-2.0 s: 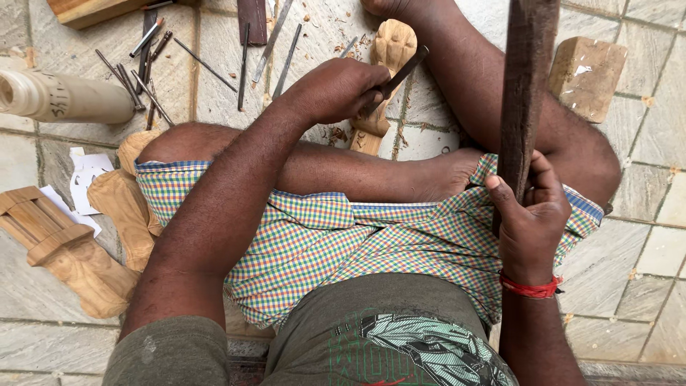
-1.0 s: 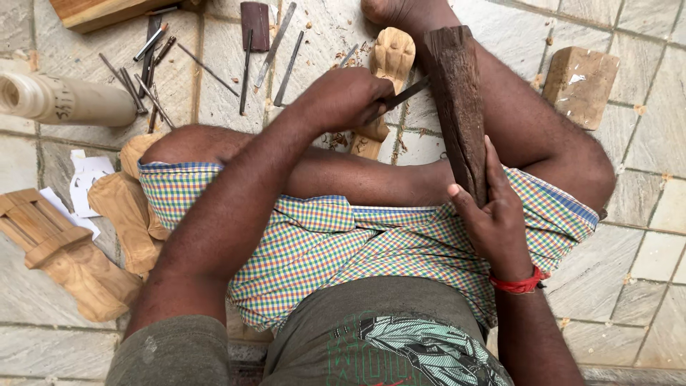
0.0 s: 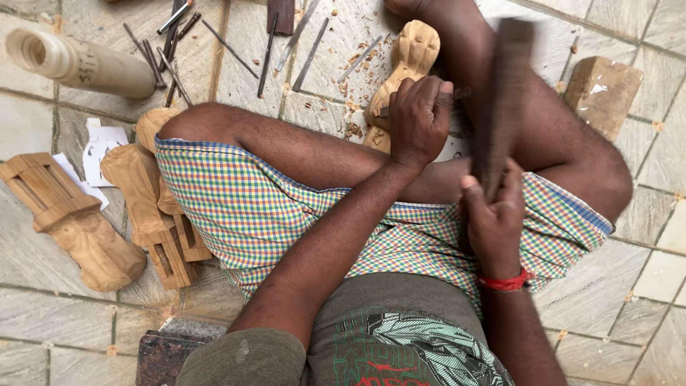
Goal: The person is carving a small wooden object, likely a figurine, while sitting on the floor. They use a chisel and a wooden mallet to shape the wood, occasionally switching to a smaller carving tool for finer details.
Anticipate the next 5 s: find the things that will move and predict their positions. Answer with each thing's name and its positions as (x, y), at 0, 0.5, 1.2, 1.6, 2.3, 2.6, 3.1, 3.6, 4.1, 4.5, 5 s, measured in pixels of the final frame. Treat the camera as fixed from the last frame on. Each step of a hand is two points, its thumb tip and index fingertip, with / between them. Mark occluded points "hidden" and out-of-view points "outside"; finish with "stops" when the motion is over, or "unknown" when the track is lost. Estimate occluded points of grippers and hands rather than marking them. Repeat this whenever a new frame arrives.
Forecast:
dark wooden mallet: (498, 129) (483, 134) (503, 118) (518, 104) (531, 105) (505, 101) (561, 148) (569, 146) (562, 134) (555, 133) (551, 122)
wide flat metal chisel: (427, 102) (419, 103) (418, 86) (419, 82) (410, 67) (411, 65) (419, 105) (424, 134) (382, 81) (383, 62) (383, 62)
thin dark carving chisel: (267, 55) (267, 55) (267, 55) (267, 55) (267, 55) (267, 55) (267, 55) (267, 55) (267, 55) (280, 46) (356, 58)
carved wooden paw-shaped leg: (397, 84) (397, 84) (397, 84) (397, 84) (397, 84) (397, 84) (388, 93) (410, 102) (400, 100) stops
left hand: (449, 84)/(442, 97) (450, 85)/(443, 98) (447, 67)/(442, 78) (443, 64)/(437, 79) (439, 50)/(433, 61) (434, 49)/(429, 59) (410, 127)/(373, 105) (424, 136)/(396, 116) (360, 64)/(360, 62) (269, 67)/(264, 65) (364, 70)/(358, 59)
right hand: (468, 175)/(490, 155) (463, 177)/(476, 168) (478, 165)/(489, 155) (477, 162)/(488, 157) (493, 158)/(501, 145) (477, 159)/(485, 138) (541, 172)/(527, 154) (548, 174)/(538, 155) (545, 166)/(526, 148) (524, 165)/(520, 144) (504, 173)/(522, 137)

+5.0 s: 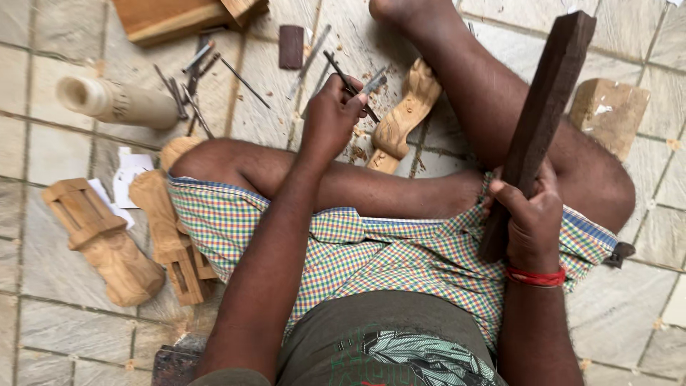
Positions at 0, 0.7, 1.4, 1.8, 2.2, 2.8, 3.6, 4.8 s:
dark wooden mallet: (538, 134) (490, 118) (401, 62) (390, 49) (409, 54) (421, 39) (455, 58) (464, 79)
thin dark carving chisel: (352, 87) (353, 88) (358, 91) (360, 89) (365, 92) (364, 89) (376, 88) (386, 95)
left hand: (361, 97)/(356, 87) (365, 98)/(355, 87) (368, 101)/(358, 91) (371, 101)/(360, 90) (373, 102)/(363, 91) (372, 104)/(363, 93) (379, 109)/(370, 99) (390, 115)/(381, 109)
right hand: (495, 186)/(514, 150) (457, 179)/(484, 129) (415, 96)/(397, 30) (408, 82)/(390, 20) (432, 78)/(412, 30) (432, 69)/(418, 33) (443, 83)/(446, 37) (465, 120)/(474, 51)

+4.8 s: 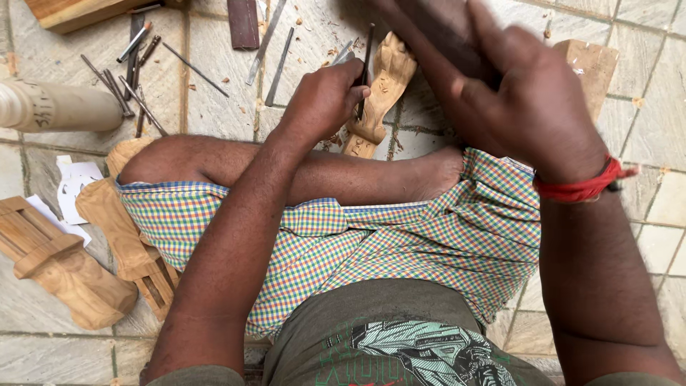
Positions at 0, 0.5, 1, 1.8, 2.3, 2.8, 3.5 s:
dark wooden mallet: (456, 48) (471, 72) (469, 98) (599, 182) (581, 204) (609, 154) (550, 105)
wide flat metal chisel: (343, 60) (343, 60) (343, 60) (343, 60) (343, 60) (357, 105) (358, 71)
thin dark carving chisel: (366, 71) (367, 72) (374, 81) (232, 77) (229, 82) stops
left hand: (371, 92)/(360, 85) (370, 94)/(363, 88) (372, 99)/(366, 94) (229, 83)/(223, 78) (278, 73)/(266, 75) (318, 102)/(313, 92) (370, 76)/(376, 66)
right hand: (458, 96)/(466, 14) (456, 114)/(486, 32) (453, 151)/(484, 79) (596, 181)/(588, 179) (592, 184)/(580, 189) (582, 181)/(622, 149) (514, 164)/(560, 116)

